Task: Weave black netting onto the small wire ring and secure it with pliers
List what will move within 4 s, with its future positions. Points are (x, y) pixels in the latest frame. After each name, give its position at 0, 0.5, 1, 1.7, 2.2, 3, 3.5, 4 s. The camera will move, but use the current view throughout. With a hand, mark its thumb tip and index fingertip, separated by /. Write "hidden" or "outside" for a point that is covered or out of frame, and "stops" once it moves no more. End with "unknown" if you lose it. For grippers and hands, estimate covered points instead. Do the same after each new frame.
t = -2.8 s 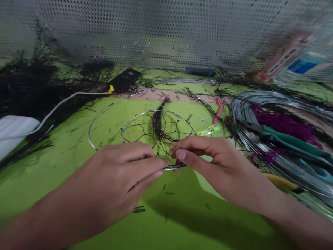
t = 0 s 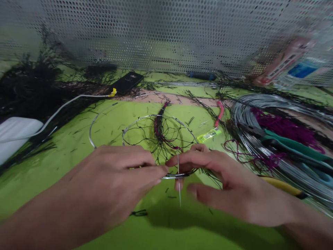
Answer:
small wire ring with black netting: (161, 146) (160, 145) (163, 146) (164, 146) (163, 148) (167, 148) stops
short thin silver wire: (179, 179) (181, 185) (170, 177) (166, 185) (164, 189) (179, 182) (180, 185) (181, 189)
left hand: (151, 175)/(163, 182) (156, 176)/(163, 183) (160, 178)/(163, 184) (172, 172)/(173, 179) (166, 192)/(171, 176) (172, 183)/(171, 187) (175, 179)/(171, 189) (175, 180)/(168, 199)
right hand: (184, 188)/(168, 169) (174, 197)/(175, 175) (173, 183)/(174, 187) (177, 180)/(174, 184) (177, 180)/(174, 186) (185, 176)/(182, 183) (187, 180)/(179, 186) (191, 205)/(184, 193)

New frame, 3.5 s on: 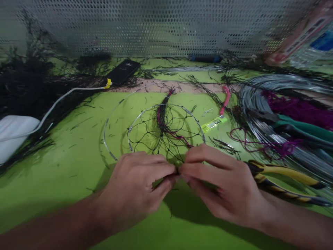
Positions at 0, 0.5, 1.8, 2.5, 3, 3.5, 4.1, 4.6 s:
small wire ring with black netting: (166, 139) (165, 141) (163, 141) (162, 138) (167, 147) (172, 146) (171, 149) (172, 149)
short thin silver wire: (180, 178) (182, 183) hidden hidden hidden hidden hidden (184, 186)
left hand: (175, 172)/(172, 182) (175, 173)/(168, 192) (176, 175)/(176, 181) (172, 172)/(170, 183) (174, 177)/(173, 188) (172, 179)/(167, 155) (169, 187)/(188, 175) (169, 183)/(186, 171)
right hand: (188, 173)/(180, 179) (193, 200)/(185, 187) (178, 174)/(182, 175) (177, 174)/(177, 180) (194, 199)/(183, 199) (194, 201)/(182, 198) (227, 206)/(188, 212) (203, 217)/(191, 214)

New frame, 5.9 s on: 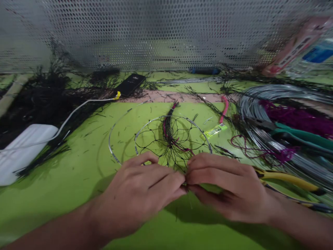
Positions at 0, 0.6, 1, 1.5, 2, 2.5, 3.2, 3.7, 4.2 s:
short thin silver wire: (187, 190) (187, 192) (184, 183) (182, 182) (181, 181) (179, 180) (181, 178) (190, 179) (182, 179)
left hand: (184, 186)/(178, 187) (175, 187)/(183, 184) (181, 180)/(180, 185) (177, 175)/(179, 179) (182, 178)/(184, 177) (174, 179)/(176, 184) (172, 174)/(177, 174) (177, 182)/(182, 176) (183, 180)/(175, 180)
right hand: (194, 187)/(188, 188) (189, 185)/(186, 185) (186, 185)/(184, 183) (186, 181)/(188, 185) (187, 177)/(191, 183) (187, 179)/(193, 190) (189, 178)/(187, 179) (192, 181)/(190, 181) (188, 176)/(185, 179)

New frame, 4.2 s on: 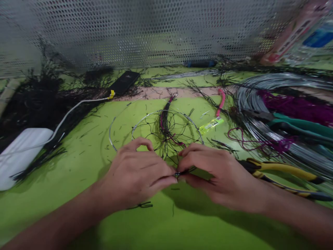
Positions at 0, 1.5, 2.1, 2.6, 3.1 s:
small wire ring with black netting: (167, 142) (171, 140) (166, 135) (162, 117) hidden
green-handled cutting pliers: (291, 126) (291, 126) (291, 123) outside hidden
left hand: (177, 176)/(170, 176) (172, 171)/(169, 177) (168, 167)/(167, 159) (168, 136)/(166, 136) unknown
right hand: (183, 172)/(180, 176) (184, 176)/(183, 188) (288, 130)/(287, 119) outside/(292, 118) unknown

